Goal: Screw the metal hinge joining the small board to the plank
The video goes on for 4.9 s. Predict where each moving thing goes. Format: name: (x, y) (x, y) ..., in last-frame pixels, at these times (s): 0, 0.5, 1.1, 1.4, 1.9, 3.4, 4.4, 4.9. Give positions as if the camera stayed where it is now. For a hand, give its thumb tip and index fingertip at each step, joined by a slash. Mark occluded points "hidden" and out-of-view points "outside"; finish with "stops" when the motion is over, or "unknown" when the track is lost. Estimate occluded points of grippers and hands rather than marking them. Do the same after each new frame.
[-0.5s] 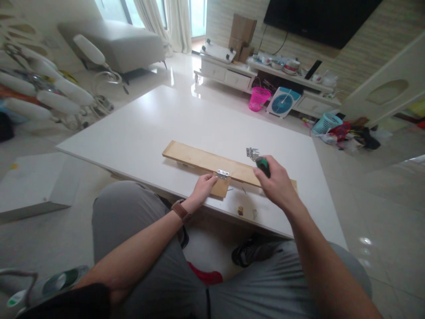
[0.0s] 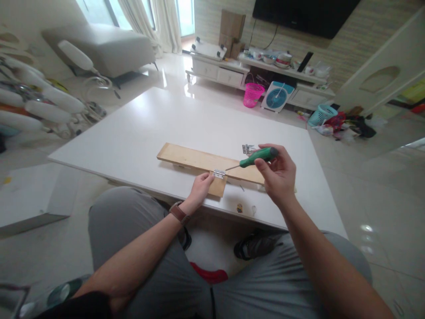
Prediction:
green-handled screwdriver: (253, 159) (233, 163) (228, 156) (224, 155) (224, 154) (231, 155) stops
right hand: (252, 158)/(258, 149) (229, 167)/(231, 156) (226, 160)/(225, 148) (221, 151)/(221, 141) (225, 151)/(223, 144) (232, 155)/(231, 147) (228, 155)/(228, 148) (226, 154)/(230, 150)

